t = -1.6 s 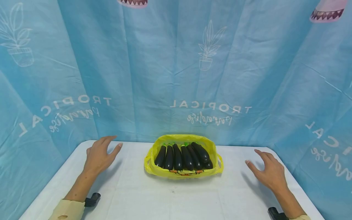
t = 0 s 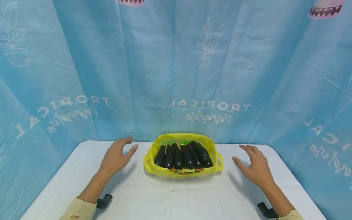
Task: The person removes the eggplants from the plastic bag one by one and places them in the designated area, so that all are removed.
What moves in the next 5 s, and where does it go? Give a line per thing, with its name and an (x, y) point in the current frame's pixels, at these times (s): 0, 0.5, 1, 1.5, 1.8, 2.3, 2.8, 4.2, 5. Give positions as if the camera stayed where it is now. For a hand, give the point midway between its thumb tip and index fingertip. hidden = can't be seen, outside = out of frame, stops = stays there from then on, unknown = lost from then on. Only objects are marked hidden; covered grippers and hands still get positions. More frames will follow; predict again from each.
left hand: (132, 141) (140, 141) (147, 138) (152, 139) (156, 139) (156, 139) (155, 140) (152, 142) (152, 142)
right hand: (232, 152) (226, 148) (219, 147) (213, 146) (208, 146) (200, 144) (195, 143) (195, 148) (196, 149)

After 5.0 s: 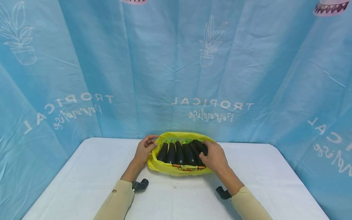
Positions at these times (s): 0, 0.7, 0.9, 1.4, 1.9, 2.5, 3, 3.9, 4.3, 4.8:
dark purple eggplant: (201, 147) (203, 147) (203, 147) (208, 148) (217, 148) (226, 148) (230, 149) (229, 154) stops
right hand: (198, 147) (202, 148) (203, 148) (207, 149) (215, 151) (225, 152) (229, 153) (229, 157) stops

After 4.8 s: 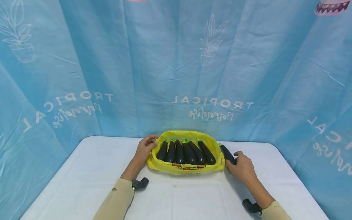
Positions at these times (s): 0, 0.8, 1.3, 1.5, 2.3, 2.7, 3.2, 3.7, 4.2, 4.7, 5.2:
dark purple eggplant: (207, 153) (207, 153) (207, 153) (207, 153) (207, 153) (207, 153) (203, 147) (202, 148) (201, 148) stops
right hand: (227, 158) (226, 154) (222, 150) (219, 149) (205, 147) (200, 147) (200, 148) (202, 152) (202, 152) (201, 151) (200, 149)

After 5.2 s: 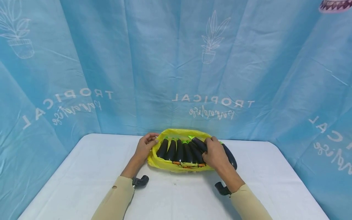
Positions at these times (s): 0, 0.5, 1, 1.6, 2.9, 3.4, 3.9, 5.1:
dark purple eggplant: (200, 145) (200, 143) (206, 144) (215, 146) (237, 152) (238, 152) (239, 153) (237, 157)
right hand: (200, 148) (200, 147) (204, 146) (214, 150) (234, 155) (237, 155) (237, 155) (234, 153)

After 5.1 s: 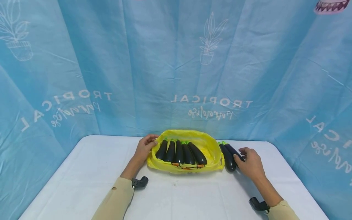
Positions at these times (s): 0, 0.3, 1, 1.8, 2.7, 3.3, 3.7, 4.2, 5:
right hand: (233, 153) (231, 151) (220, 149) (207, 147) (195, 149) (193, 154) (194, 155) (196, 154) (197, 151)

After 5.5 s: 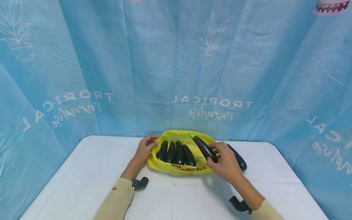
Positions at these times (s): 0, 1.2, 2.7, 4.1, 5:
dark purple eggplant: (205, 149) (229, 149) (244, 150) (244, 155) (243, 154)
right hand: (204, 153) (228, 153) (244, 153) (244, 156) (235, 150)

